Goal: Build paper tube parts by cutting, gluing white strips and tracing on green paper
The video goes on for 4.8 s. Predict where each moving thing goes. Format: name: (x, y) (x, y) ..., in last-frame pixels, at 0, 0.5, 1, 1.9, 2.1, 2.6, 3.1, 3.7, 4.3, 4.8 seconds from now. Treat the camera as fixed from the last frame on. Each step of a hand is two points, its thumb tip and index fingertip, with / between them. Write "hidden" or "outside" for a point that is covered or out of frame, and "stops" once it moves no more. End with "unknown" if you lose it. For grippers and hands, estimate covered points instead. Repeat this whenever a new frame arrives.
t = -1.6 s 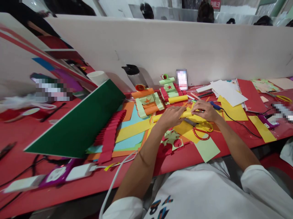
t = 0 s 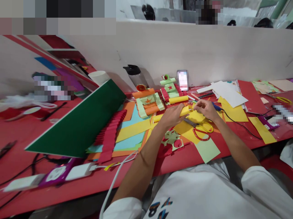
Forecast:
yellow paper tube: (184, 111) (184, 111) (173, 105) (169, 109) (157, 113) stops
left hand: (187, 114)/(184, 110) (181, 115)/(184, 109) (174, 108)/(172, 102) (171, 109)/(171, 103) (183, 110)/(183, 107) (191, 111)/(190, 112) (179, 107)/(180, 107) (176, 109)/(178, 106) stops
right hand: (192, 108)/(195, 109) (190, 110)/(194, 111) (195, 107)/(197, 109) (193, 108)/(195, 110) (191, 110)/(196, 112) (189, 109)/(194, 115) (188, 112)/(190, 116) (200, 103)/(200, 106) (225, 101)/(224, 96) (227, 103)/(222, 98)

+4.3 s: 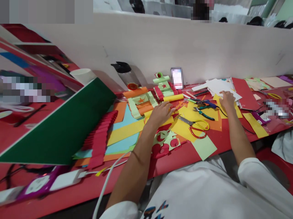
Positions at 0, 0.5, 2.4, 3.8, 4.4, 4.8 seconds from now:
large white paper sheet: (223, 88) (223, 88) (220, 79) (224, 82) (212, 87) (207, 88)
yellow paper tube: (151, 113) (151, 113) (175, 94) (149, 113) stops
left hand: (173, 108)/(172, 106) (173, 108)/(172, 107) (176, 99)/(174, 95) (182, 109)/(184, 109) (174, 98)/(170, 101) (173, 100)/(169, 99)
right hand: (220, 98)/(219, 94) (222, 100)/(217, 96) (200, 86)/(195, 82) (191, 92)/(186, 86) (185, 92)/(174, 86) (182, 94)/(173, 90)

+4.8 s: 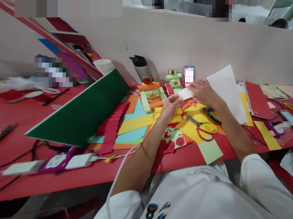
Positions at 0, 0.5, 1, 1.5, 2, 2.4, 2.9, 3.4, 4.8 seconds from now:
large white paper sheet: (225, 91) (225, 91) (216, 78) (212, 83) (210, 82) (209, 81) (208, 80) (211, 86) (212, 89)
red and yellow scissors: (201, 126) (201, 126) (201, 126) (198, 123) (200, 125) (201, 121) (201, 103) (204, 103) (206, 103)
left hand: (184, 99)/(179, 98) (184, 98)/(179, 97) (176, 94)/(172, 95) (173, 93)/(168, 94) (171, 93)/(166, 95) (170, 93)/(165, 95) (170, 92)/(165, 94) (173, 94)/(168, 95) (173, 90)/(177, 93)
right hand: (194, 94)/(185, 89) (193, 95)/(186, 89) (200, 98)/(197, 99) (197, 137)/(195, 123) (203, 134)/(200, 124) (205, 126)/(204, 122) (196, 110)/(195, 103) (199, 104)/(202, 108) (199, 104)/(202, 106)

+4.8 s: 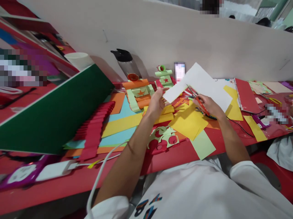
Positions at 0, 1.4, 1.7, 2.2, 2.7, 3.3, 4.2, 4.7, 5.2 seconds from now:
large white paper sheet: (204, 85) (204, 83) (171, 39) (154, 45) (131, 48) (142, 55) (145, 61) (144, 50) (153, 55)
red and yellow scissors: (198, 100) (201, 102) (202, 99) (207, 91) (204, 93) (188, 99) (189, 99) (190, 99) (197, 95)
left hand: (163, 87)/(168, 90) (179, 104)/(176, 97) (171, 94)/(165, 91) (169, 91)/(172, 94) (161, 88)/(162, 91) (169, 91)/(171, 95) (169, 92)/(171, 96) (173, 92)/(173, 95) (150, 86)/(160, 82)
right hand: (191, 101)/(194, 103) (197, 109)/(202, 100) (198, 105)/(199, 98) (198, 95)/(201, 89) (200, 91)/(198, 93) (182, 100)/(182, 100) unknown

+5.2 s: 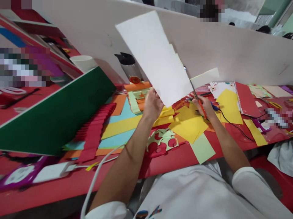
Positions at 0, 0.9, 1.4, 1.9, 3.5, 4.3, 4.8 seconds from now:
large white paper sheet: (156, 59) (151, 65) (159, 71) (157, 67) (217, 91) stops
white paper strip: hidden hidden (198, 99) (198, 99) (198, 99) (188, 95) (182, 103)
red and yellow scissors: (197, 99) (197, 101) (197, 103) hidden (191, 125) stops
yellow paper tube: (164, 120) (164, 120) (164, 120) (164, 120) (164, 120) (164, 120) (161, 126)
left hand: (151, 89)/(161, 86) (170, 94)/(160, 86) (171, 96)/(163, 87) (169, 94)/(162, 87) (171, 95)/(170, 94) (168, 113)/(171, 114) (167, 124)/(168, 123)

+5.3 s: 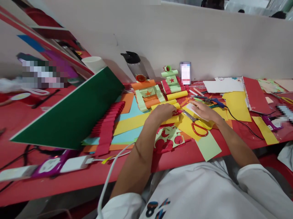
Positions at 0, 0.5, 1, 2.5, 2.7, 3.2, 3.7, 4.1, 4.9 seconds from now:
white paper strip: (192, 109) (197, 106) (199, 95) (196, 98) (195, 99) (182, 85) (176, 82) (175, 83) (171, 81)
left hand: (174, 113)/(175, 115) (175, 112)/(174, 113) (184, 98)/(181, 97) (185, 101)/(182, 100) (186, 101)/(183, 101) (174, 94)/(169, 93) (170, 91)/(165, 91) stops
right hand: (192, 108)/(187, 102) (193, 100)/(194, 99) (200, 95)/(204, 93) (197, 96)/(201, 91) (197, 97)/(200, 89) (207, 87)/(208, 90) (199, 93)/(201, 95) (195, 100)/(194, 96) unknown

